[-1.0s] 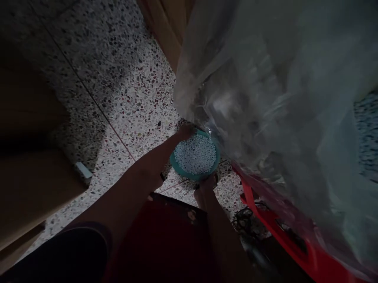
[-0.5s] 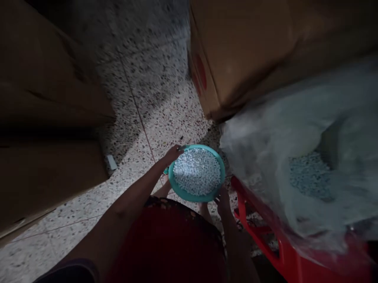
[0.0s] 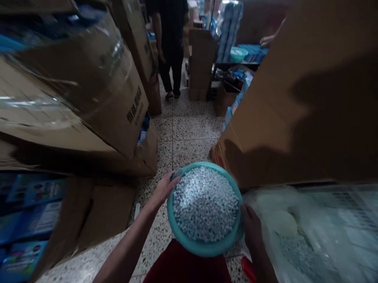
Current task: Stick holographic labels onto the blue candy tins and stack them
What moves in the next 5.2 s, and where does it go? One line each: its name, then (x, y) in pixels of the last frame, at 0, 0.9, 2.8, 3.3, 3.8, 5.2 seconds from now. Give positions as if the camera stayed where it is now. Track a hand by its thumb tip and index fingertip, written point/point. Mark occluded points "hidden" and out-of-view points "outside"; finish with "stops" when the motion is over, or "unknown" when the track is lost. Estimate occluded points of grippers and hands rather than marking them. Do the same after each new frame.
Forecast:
teal basin of white candies: (205, 208) (177, 90) (160, 22) (167, 19) (172, 12) (154, 0)
left hand: (181, 177)/(180, 173) (158, 74)/(155, 83) (153, 17)/(152, 22) unknown
right hand: (241, 204)/(237, 203) (195, 77)/(197, 83) (168, 17)/(170, 21) (175, 17)/(176, 19) (179, 9)/(180, 12) outside/(161, 1)

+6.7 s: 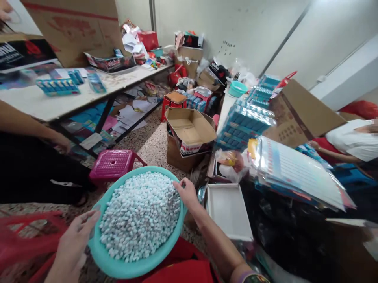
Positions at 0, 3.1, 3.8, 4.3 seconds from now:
teal basin of white candies: (139, 221) (121, 74) stops
small white digital scale: hidden (147, 70) (141, 72) (138, 72)
left hand: (103, 212)/(97, 211) (126, 57)/(124, 59) (136, 69)/(135, 71) (145, 73)/(145, 75)
right hand: (175, 181)/(179, 187) (152, 68)/(155, 72) (147, 70)/(148, 75) unknown

